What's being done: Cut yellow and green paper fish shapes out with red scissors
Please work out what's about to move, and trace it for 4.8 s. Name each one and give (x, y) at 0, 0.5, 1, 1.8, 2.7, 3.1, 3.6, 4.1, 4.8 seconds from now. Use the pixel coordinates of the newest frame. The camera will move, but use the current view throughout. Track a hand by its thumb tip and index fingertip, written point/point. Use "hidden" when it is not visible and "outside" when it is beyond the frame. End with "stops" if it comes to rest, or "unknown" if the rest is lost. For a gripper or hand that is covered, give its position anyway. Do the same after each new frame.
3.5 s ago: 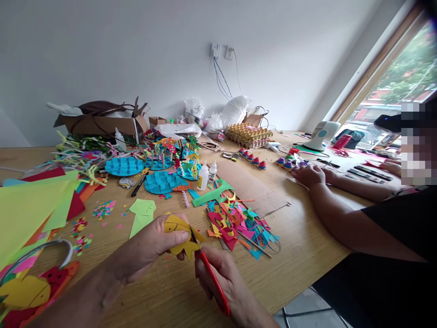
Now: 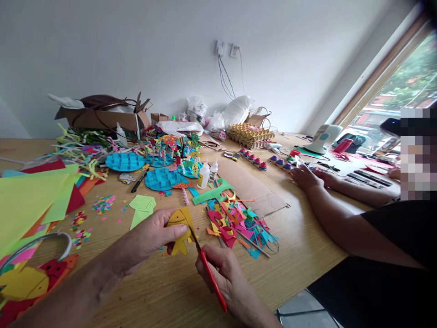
yellow paper fish cutout: (180, 230) (183, 232) (183, 233) (183, 233) (186, 237) stops
right hand: (196, 256)/(208, 277) (194, 255)/(204, 277) (196, 255)/(207, 276) (195, 255)/(202, 274) (196, 253)/(205, 276) (197, 255)/(206, 277) (196, 254)/(198, 276) (196, 254)/(205, 277) (197, 254)/(204, 276)

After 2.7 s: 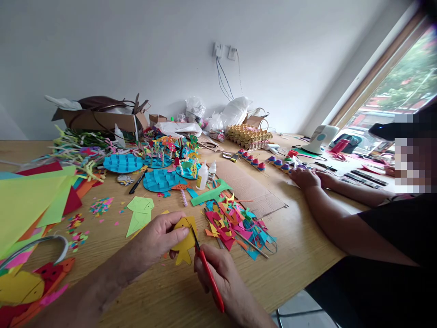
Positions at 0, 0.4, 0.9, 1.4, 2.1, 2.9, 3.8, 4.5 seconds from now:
yellow paper fish cutout: (184, 239) (183, 240) (183, 238) (183, 239) (183, 238) (182, 243) (183, 249) (182, 255)
left hand: (197, 228)/(192, 237) (197, 229)/(192, 238) (196, 229)/(190, 239) (197, 227)/(190, 236) (195, 227)/(192, 238) (194, 230)/(188, 242) (196, 231)/(193, 242) (198, 236)/(196, 249)

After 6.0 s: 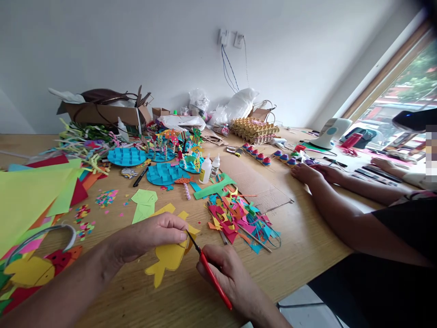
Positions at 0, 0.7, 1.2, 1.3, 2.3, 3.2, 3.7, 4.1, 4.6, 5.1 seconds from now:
red scissors: (206, 265) (206, 269) (210, 268) (210, 268) (210, 266) (207, 268) (209, 268) (220, 250) (213, 259) (222, 246)
yellow paper fish cutout: (169, 255) (167, 260) (169, 258) (169, 258) (169, 258) (169, 260) (170, 259) (154, 234) (44, 255) hidden
left hand: (190, 240)/(182, 249) (189, 248)/(185, 251) (191, 243)/(173, 247) (190, 244)/(174, 248) (190, 242)/(174, 249) (188, 247)/(182, 251) (190, 246)/(180, 254) (175, 223)/(166, 230) (80, 237)/(71, 243) (92, 234)/(98, 234)
right hand: (197, 264)/(214, 278) (194, 268)/(213, 279) (197, 268)/(212, 281) (197, 268)/(212, 281) (196, 266)/(211, 280) (193, 266)/(213, 281) (195, 269)/(212, 281) (208, 241)/(213, 263) (203, 254)/(213, 272) (211, 236)/(215, 255)

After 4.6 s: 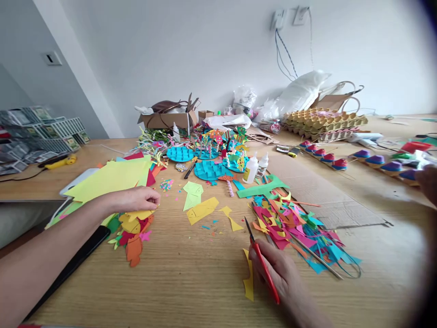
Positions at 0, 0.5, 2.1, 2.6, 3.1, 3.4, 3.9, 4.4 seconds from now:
red scissors: (259, 257) (271, 246) (217, 191) (220, 189) (226, 185) (227, 184) (235, 178) (233, 180)
yellow paper fish cutout: (139, 214) hidden (131, 220) stops
left hand: (155, 208)/(151, 211) (163, 207)/(165, 209) outside outside unknown
right hand: (248, 248)/(258, 270) (258, 233)/(262, 253) (212, 185)/(217, 190) (217, 185)/(221, 189) (223, 182)/(226, 187) (224, 180)/(227, 185) (234, 175)/(235, 182) (231, 178)/(233, 185)

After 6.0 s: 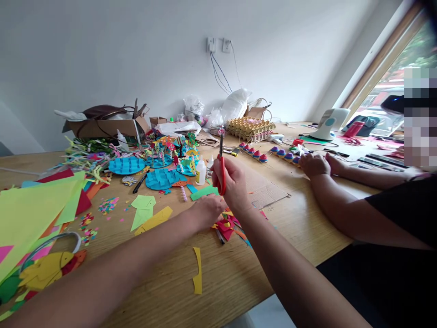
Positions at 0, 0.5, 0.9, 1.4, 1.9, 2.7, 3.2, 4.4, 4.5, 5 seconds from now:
red scissors: (221, 169) (220, 185) (227, 192) (234, 196) (244, 200) (180, 208) (181, 211) (184, 204) (185, 203) (193, 193)
yellow paper piece with fish outline: (154, 220) (154, 220) (154, 220) (154, 220) (154, 220) (154, 220) (157, 222) (161, 203) (163, 201) (169, 195)
right hand: (215, 159)/(214, 175) (211, 178)/(213, 194) (216, 187)/(222, 201) (225, 192)/(232, 207) (234, 195)/(244, 210) (182, 213)/(181, 210) (180, 214)/(181, 214) (169, 213)/(179, 208) (168, 213)/(178, 207) (179, 208)/(186, 198)

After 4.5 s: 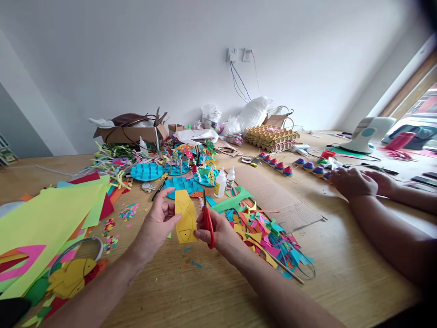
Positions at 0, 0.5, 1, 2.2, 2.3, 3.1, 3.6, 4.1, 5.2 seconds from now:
red scissors: (208, 221) (220, 213) (223, 219) (219, 271) (219, 273) (220, 274) (223, 275) (225, 276) (228, 276)
yellow paper piece with fish outline: (185, 217) (195, 213) (179, 216) (174, 210) (172, 211) (176, 212) (179, 213) (182, 214) (189, 214)
left hand: (184, 213)/(174, 191) (202, 227)/(197, 233) (200, 234)/(196, 240) (205, 221)/(206, 228) (205, 221)/(206, 227) (206, 223)/(207, 229) (210, 225)/(210, 233) stops
right hand: (191, 232)/(200, 224) (206, 229)/(212, 217) (208, 228)/(210, 220) (205, 252)/(213, 280) (204, 252)/(213, 280) (206, 254)/(208, 281) (210, 258)/(212, 283) (213, 261)/(213, 287) (216, 260)/(214, 286)

